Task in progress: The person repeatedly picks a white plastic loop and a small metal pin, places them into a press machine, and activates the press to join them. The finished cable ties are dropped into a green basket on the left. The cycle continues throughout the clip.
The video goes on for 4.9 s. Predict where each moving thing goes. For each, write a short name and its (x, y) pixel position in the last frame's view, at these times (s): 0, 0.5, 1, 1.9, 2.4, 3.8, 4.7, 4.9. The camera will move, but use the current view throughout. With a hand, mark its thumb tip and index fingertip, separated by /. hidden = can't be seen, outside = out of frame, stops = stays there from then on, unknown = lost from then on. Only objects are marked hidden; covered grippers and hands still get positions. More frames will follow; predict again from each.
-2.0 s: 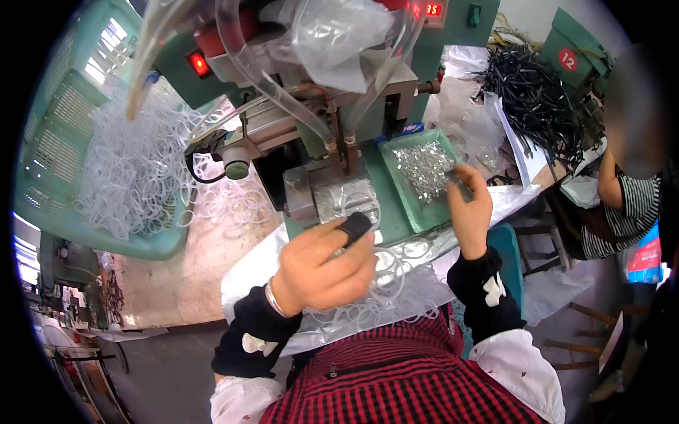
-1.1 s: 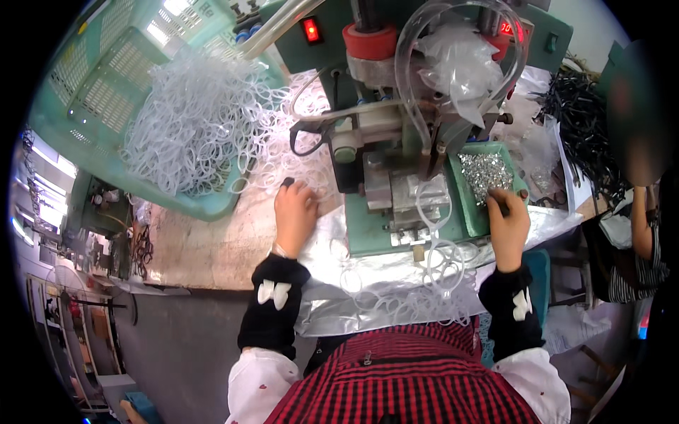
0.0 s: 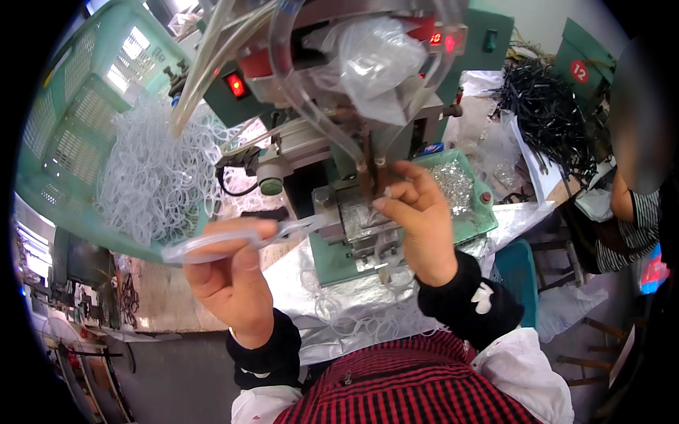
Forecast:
translucent white plastic loop frame: (249, 236) (391, 253) (394, 263) (394, 263) (394, 263) hidden hidden hidden
translucent white plastic loop frame: hidden hidden hidden (249, 220) (272, 254) (388, 261) stops
left hand: (244, 242)/(236, 232) (376, 280)/(383, 274) (362, 307)/(374, 300) (251, 227)/(249, 236) (267, 247)/(284, 236) (379, 246)/(409, 262) (250, 225)/(250, 218) (265, 232)/(265, 224)
right hand: (379, 205)/(388, 168) (449, 194)/(454, 167) (448, 204)/(452, 200) (467, 223)/(468, 215) (384, 205)/(395, 170) (452, 190)/(452, 184) (475, 204)/(475, 197) (475, 219)/(474, 209)

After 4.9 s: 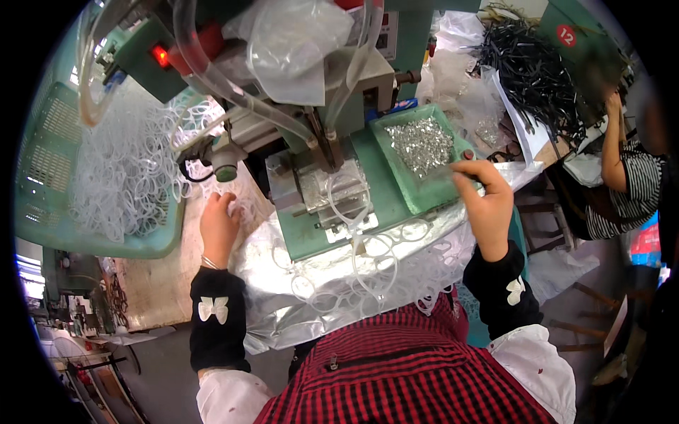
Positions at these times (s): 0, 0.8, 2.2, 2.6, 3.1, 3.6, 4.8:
translucent white plastic loop frame: (236, 207) (190, 208) (360, 230) (360, 230) (360, 230) hidden hidden
translucent white plastic loop frame: hidden hidden hidden (189, 178) (218, 217) (342, 238) (363, 230)
left hand: (235, 209)/(234, 200) (181, 233)/(226, 209) (224, 219)/(221, 218) (205, 183)/(201, 186) (210, 217)/(210, 212) (324, 249)/(327, 252) unknown
right hand: (458, 180)/(457, 169) (347, 192)/(351, 128) (423, 157)/(421, 150) (434, 189)/(434, 177) (353, 166)/(366, 124) (380, 168)/(380, 115) (439, 163)/(440, 155)

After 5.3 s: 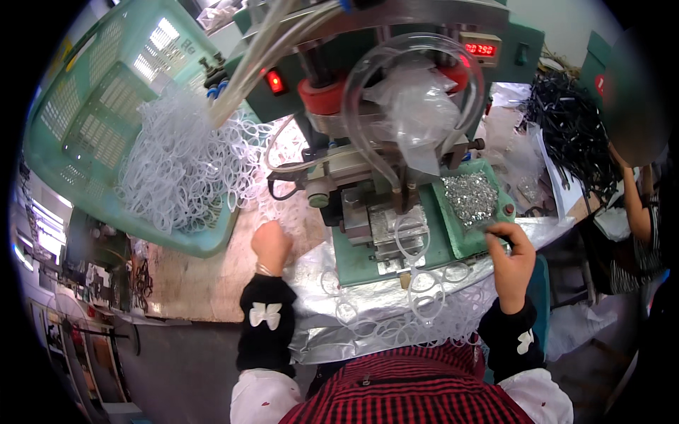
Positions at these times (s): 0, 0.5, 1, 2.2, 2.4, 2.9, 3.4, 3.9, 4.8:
translucent white plastic loop frame: (265, 215) (253, 237) (406, 297) (423, 263) (423, 263) (423, 263) hidden hidden hidden
translucent white plastic loop frame: hidden hidden hidden hidden (258, 174) (232, 184) (273, 219) (424, 273) (419, 266)
left hand: (281, 234)/(276, 233) (259, 242)/(270, 230) (392, 267)/(420, 284) (297, 215)/(296, 210) (261, 173)/(262, 177) (233, 181)/(235, 183) (270, 223)/(267, 207) (406, 280)/(416, 276) (286, 183)/(282, 183)
right hand: (489, 240)/(490, 231) (415, 210)/(427, 177) (464, 229)/(464, 205) (474, 219)/(474, 212) (475, 213)/(476, 206) (459, 223)/(459, 209) (409, 210)/(419, 173) (493, 220)/(501, 201) (490, 208)/(490, 201)

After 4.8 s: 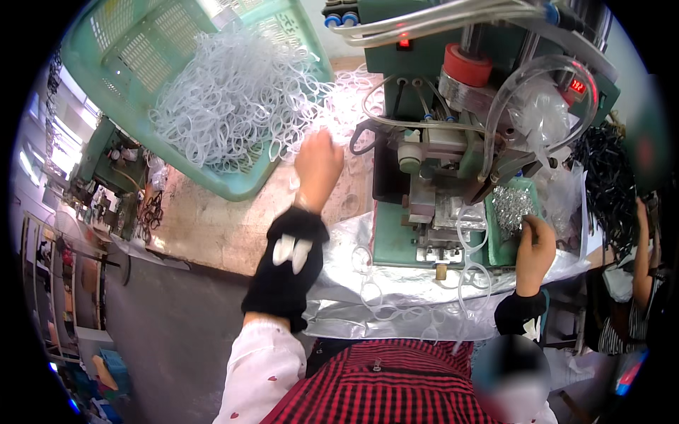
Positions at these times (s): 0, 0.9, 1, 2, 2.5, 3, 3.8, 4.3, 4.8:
translucent white plastic loop frame: hidden (335, 208) (334, 209) (468, 256) (470, 259) (470, 259) (470, 259) hidden hidden
translucent white plastic loop frame: hidden hidden hidden hidden hidden (309, 142) (341, 188) (480, 258) (468, 257)
left hand: (335, 148)/(330, 147) (335, 204)/(327, 207) (336, 202)/(327, 205) (466, 242)/(469, 254) (325, 233)/(319, 223) (311, 160)/(316, 158) (332, 195)/(332, 192) (452, 263)/(461, 261) (433, 284)/(445, 277)
right hand: (525, 225)/(527, 218) (472, 204)/(488, 176) (471, 203)/(486, 174) (517, 216)/(522, 217) (527, 224)/(529, 218) (521, 236)/(524, 228) (473, 205)/(491, 178) (506, 215)/(509, 202) (496, 192)/(500, 187)

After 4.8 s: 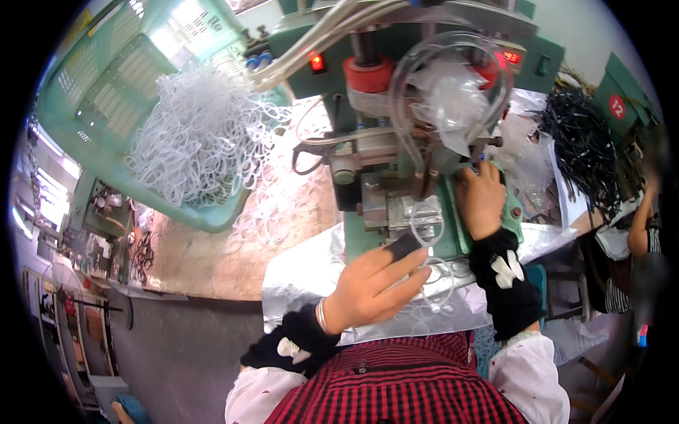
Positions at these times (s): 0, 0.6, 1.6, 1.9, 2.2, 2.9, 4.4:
translucent white plastic loop frame: hidden (240, 183) (249, 189) (350, 256) (426, 255) (442, 257) hidden
left hand: (405, 282)/(414, 274) (246, 201)/(248, 199) (248, 176)/(250, 180) (346, 253)/(344, 246) (426, 268)/(432, 268) (219, 201)/(216, 193) (294, 225)/(295, 223)
right hand: (467, 182)/(470, 177) (484, 205)/(483, 198) (428, 199)/(442, 163) (442, 211)/(449, 174) (485, 206)/(489, 199) (500, 213)/(501, 205) (429, 203)/(445, 166)

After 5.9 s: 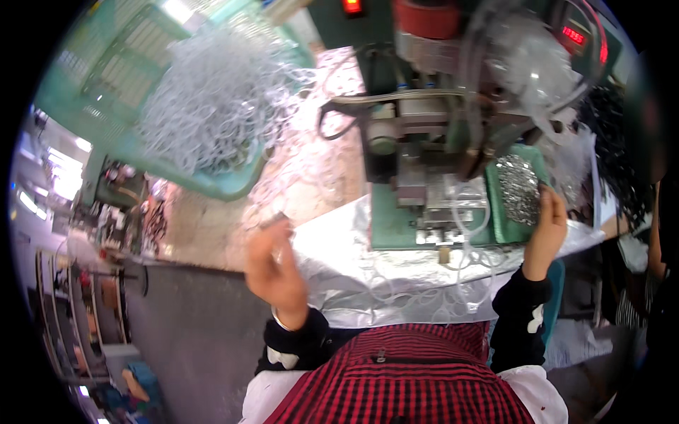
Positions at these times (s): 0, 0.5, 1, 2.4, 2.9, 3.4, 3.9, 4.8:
translucent white plastic loop frame: hidden hidden (306, 171) (466, 244) (466, 242) (466, 242) (466, 242) hidden
translucent white plastic loop frame: hidden hidden hidden hidden hidden (257, 184) (305, 165) (470, 240)
left hand: (285, 240)/(286, 230) (307, 177)/(313, 169) (310, 168)/(308, 169) (435, 258)/(444, 268) (314, 164)/(319, 155) (251, 185)/(247, 187) (299, 160)/(298, 167) (454, 257)/(457, 259)
right hand: (541, 193)/(540, 185) (533, 192)/(535, 183) (497, 182)/(500, 172) (475, 216)/(477, 211) (508, 191)/(508, 183) (528, 227)/(530, 214) (471, 179)/(486, 146) (500, 164)/(504, 158)

